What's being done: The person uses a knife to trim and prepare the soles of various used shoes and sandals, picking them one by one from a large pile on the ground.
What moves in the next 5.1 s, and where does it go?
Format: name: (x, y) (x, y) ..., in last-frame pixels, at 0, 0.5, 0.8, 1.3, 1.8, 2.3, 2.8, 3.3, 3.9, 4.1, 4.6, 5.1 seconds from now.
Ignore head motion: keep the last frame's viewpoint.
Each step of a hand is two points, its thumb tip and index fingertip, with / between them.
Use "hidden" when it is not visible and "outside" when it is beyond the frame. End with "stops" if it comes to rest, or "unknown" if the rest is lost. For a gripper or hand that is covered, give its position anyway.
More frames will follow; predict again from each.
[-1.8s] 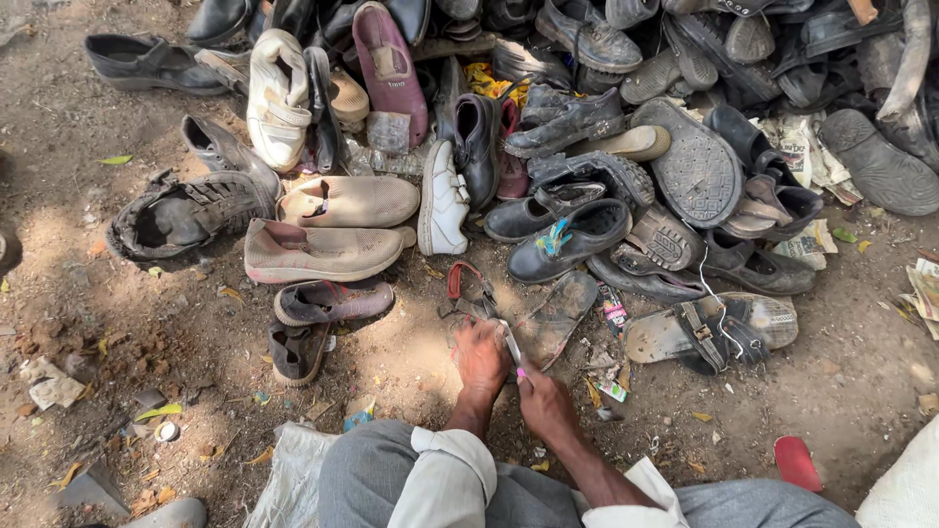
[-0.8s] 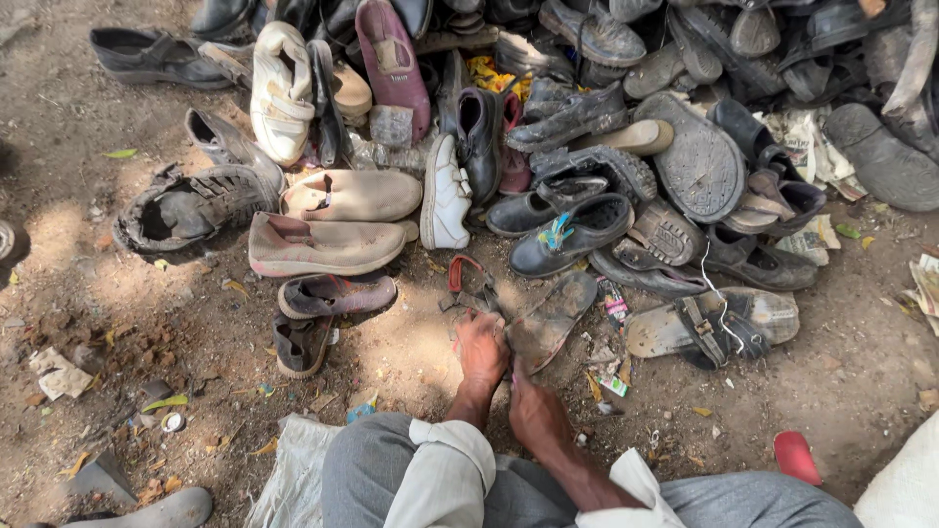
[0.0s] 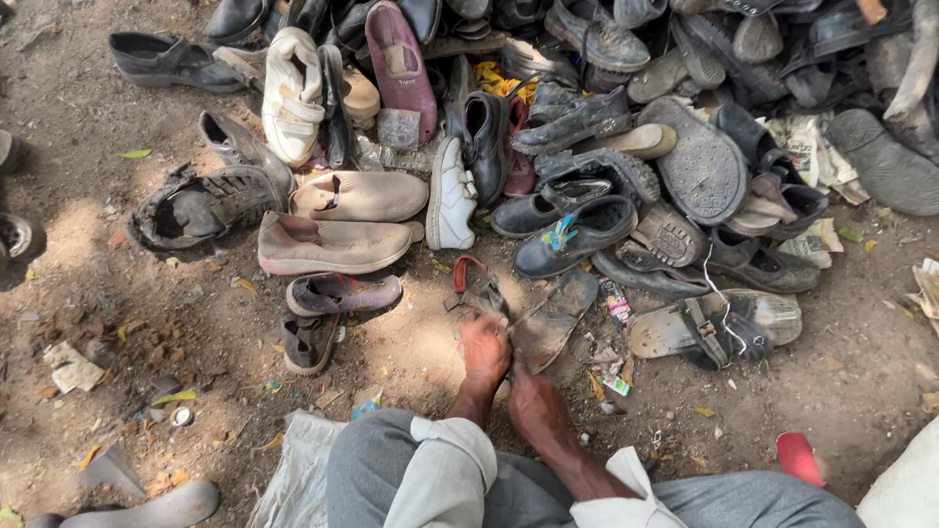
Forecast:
pink-handled knife: (515, 358) (515, 365) (510, 363) (529, 365) (576, 356) (608, 361) (613, 335) (608, 324) (575, 362) (572, 356) (604, 366) (561, 367)
worn gray-brown sole: (553, 320) (553, 320) (553, 320) (553, 320) (553, 320) (553, 320) (560, 347) outside hidden hidden hidden hidden
red and black sandal straps: (474, 287) (475, 291) (470, 288) (458, 278) (70, 479) hidden hidden hidden hidden hidden hidden hidden
black shoe with turquoise decoration: (574, 238) (574, 238) (574, 238) (574, 238) (574, 238) (574, 238) (574, 238) (574, 238) (585, 228) (570, 219) (496, 313) (535, 306)
left hand: (500, 328)/(502, 324) (502, 324)/(502, 324) (500, 324)/(503, 322) (476, 284)/(472, 296) (152, 421)/(142, 444) (443, 404)/(417, 382) (551, 357)/(532, 354) (57, 214)/(78, 209) (607, 243)/(613, 223) (591, 237)/(584, 232) (489, 324)/(478, 310) (523, 353)/(516, 346)
right hand: (517, 386)/(521, 356) (523, 397)/(525, 364) (517, 386)/(520, 356) (539, 385)/(538, 359) (584, 388)/(591, 354) (623, 397)/(623, 359) (622, 363)/(626, 337) (614, 354)/(619, 327) (587, 378)/(585, 361) (587, 376)/(585, 364) (610, 388)/(609, 377) (582, 388)/(582, 375)

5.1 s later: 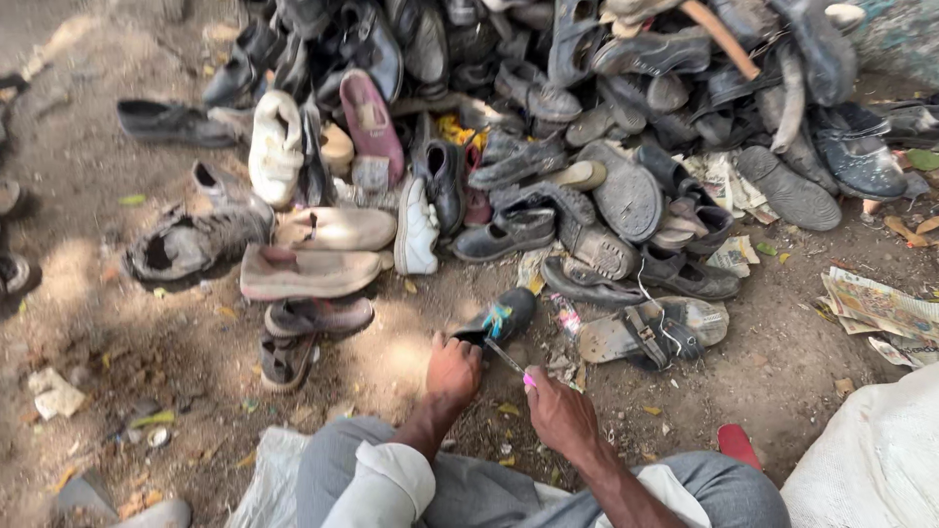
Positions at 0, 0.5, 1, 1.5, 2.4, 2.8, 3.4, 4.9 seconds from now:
pink-handled knife: (514, 367) (492, 353) (497, 354) (500, 355) (501, 382) (492, 392) hidden (484, 398)
black shoe with turquoise decoration: (497, 321) (498, 322) (503, 319) (504, 318) (498, 315) (495, 311) (479, 305) (481, 307)
left hand: (482, 359)/(476, 354) (482, 358)/(478, 356) (482, 355)/(483, 350) (488, 359)/(490, 360) (493, 347)/(487, 346) (496, 350)/(492, 346) (504, 352)/(504, 352) (505, 358)/(498, 354)
right hand: (533, 385)/(533, 374) (513, 376)/(515, 364) (519, 385)/(519, 380) (512, 376)/(514, 371) (500, 387)/(494, 403) (489, 397)/(483, 413) (493, 386)/(487, 400) (482, 413)/(483, 433)

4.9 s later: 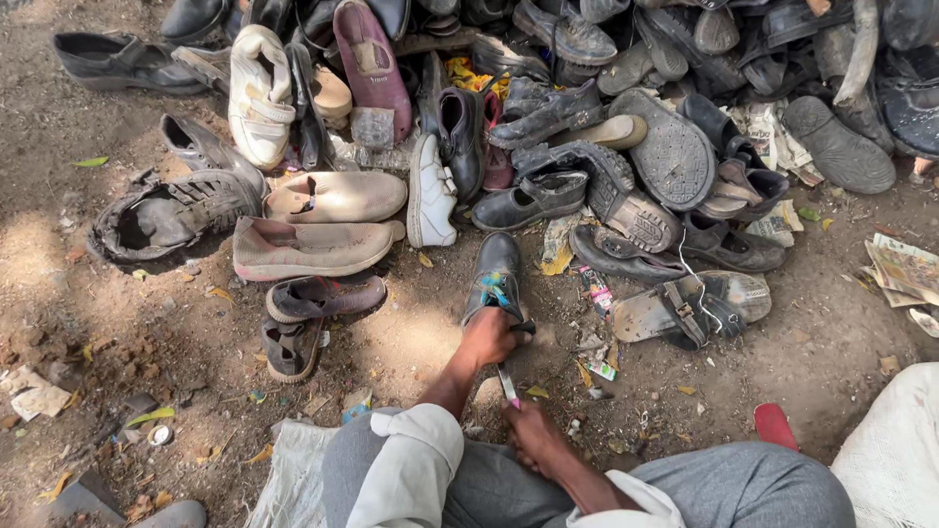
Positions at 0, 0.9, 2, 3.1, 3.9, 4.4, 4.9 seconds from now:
pink-handled knife: (508, 387) (523, 370) (521, 372) (521, 345) (507, 354) (501, 361) (493, 394)
black shoe with turquoise decoration: (496, 285) (486, 294) (462, 312) (463, 326) (464, 329) (464, 323) (463, 320)
left hand: (528, 343)/(518, 338) (514, 355)/(511, 352) (532, 324)/(530, 316) (509, 328)/(503, 320) (511, 323)/(504, 314) (511, 316)/(504, 310) (497, 290)/(488, 290)
right hand: (506, 402)/(508, 424) (521, 379)/(521, 394) (517, 389)/(513, 404) (524, 357)/(521, 375) (507, 370)/(505, 392) (501, 375)/(501, 397) (491, 406)/(497, 430)

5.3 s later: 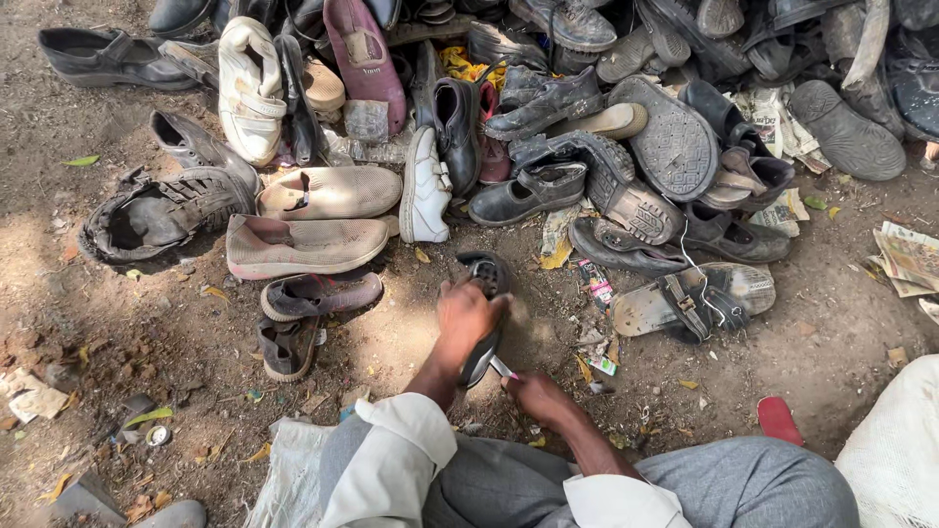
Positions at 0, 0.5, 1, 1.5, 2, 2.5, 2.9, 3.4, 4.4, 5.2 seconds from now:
pink-handled knife: (505, 370) (505, 361) (499, 383) (485, 389) (510, 381) (520, 368) (513, 359) (511, 367) (517, 347) (522, 359)
black shoe with turquoise decoration: (478, 318) (482, 301) (477, 301) (474, 301) (473, 303) (447, 349) (443, 339) (446, 333) (446, 314) (441, 320)
gray sole with grid-pattern heel: hidden hidden hidden hidden hidden (432, 361) (422, 343) (425, 336) (437, 335) (500, 311)
left hand: (506, 301)/(475, 282) (508, 317)/(481, 288) (499, 304)/(481, 287) (494, 294)/(480, 291) (486, 289)/(469, 294) (503, 360)/(500, 323) (498, 332)/(488, 326) (502, 319)/(492, 319) (511, 307)/(501, 305) (494, 273)/(485, 286)
right hand: (504, 378)/(513, 398) (499, 364)/(506, 385) (496, 390)/(501, 419) (482, 396)/(479, 420) (505, 390)/(512, 402) (519, 376)/(527, 390) (512, 362)/(524, 380) (510, 379)/(517, 396) (520, 351)/(525, 364) (526, 377)/(532, 386)

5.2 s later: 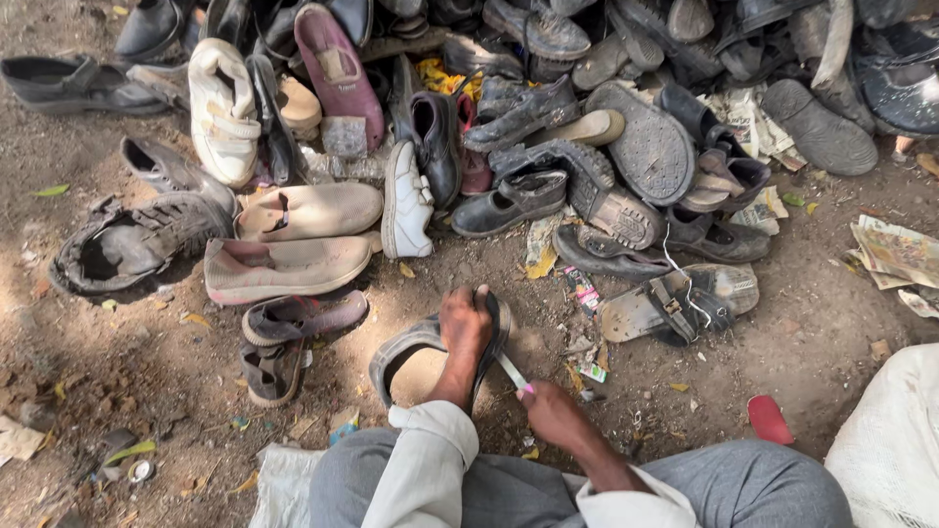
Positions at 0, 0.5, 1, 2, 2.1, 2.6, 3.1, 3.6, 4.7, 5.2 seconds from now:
pink-handled knife: (516, 377) (503, 401) (485, 413) (512, 401) (515, 397) (602, 352) (571, 356) (525, 378) (553, 378) (542, 346)
black shoe with turquoise decoration: (433, 343) (431, 351) (430, 346) (435, 313) (400, 325) hidden hidden hidden hidden hidden
gray sole with grid-pattern heel: (491, 334) (491, 339) (487, 341) (478, 374) (478, 374) (478, 374) (481, 365) hidden hidden hidden
tan sandal with black buckle strap: (679, 304) (679, 304) (679, 304) (679, 304) (679, 304) (679, 304) (679, 304) (679, 304) (475, 330) (467, 330)
left hand: (483, 293)/(475, 306) (484, 291)/(477, 303) (484, 291)/(476, 302) (393, 262)/(392, 272) (352, 284)/(348, 289) outside (465, 377)/(446, 377) (413, 259)/(395, 234) (473, 342)/(443, 310) (504, 348)/(505, 308)
right hand: (522, 396)/(528, 404) (505, 412)/(513, 425) (490, 426)/(498, 434) (532, 425)/(537, 429) (531, 417)/(535, 420) (612, 389)/(608, 381) (586, 382)/(588, 379) (560, 402)/(556, 399) (559, 389)/(561, 387) (554, 368)/(556, 362)

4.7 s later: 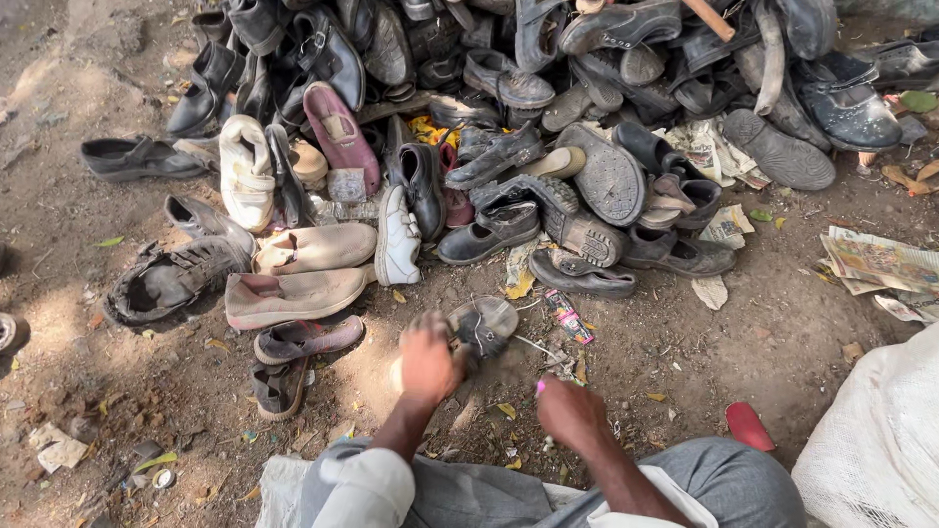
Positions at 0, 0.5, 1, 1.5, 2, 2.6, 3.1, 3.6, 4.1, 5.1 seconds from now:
pink-handled knife: (540, 386) (533, 358) (530, 354) (521, 361) (513, 377) (501, 382) (512, 337) (508, 339) (505, 366) (502, 355)
left hand: (464, 351)/(438, 322) (494, 358)/(495, 320) (501, 350)/(498, 317) (496, 339)/(496, 316) (492, 334)/(494, 316) (487, 328)/(491, 314) (483, 325)/(480, 317) (480, 323)/(479, 316) (471, 320)/(475, 311) (486, 343)/(477, 327)
right hand: (545, 395)/(548, 395) (543, 378)/(547, 373) (535, 368)/(540, 370) (524, 381)/(526, 386) (516, 393)/(521, 398) (498, 391)/(506, 395) (520, 352)/(522, 361) (512, 355)/(514, 367) (505, 374)/(506, 382) (504, 363)/(505, 383)

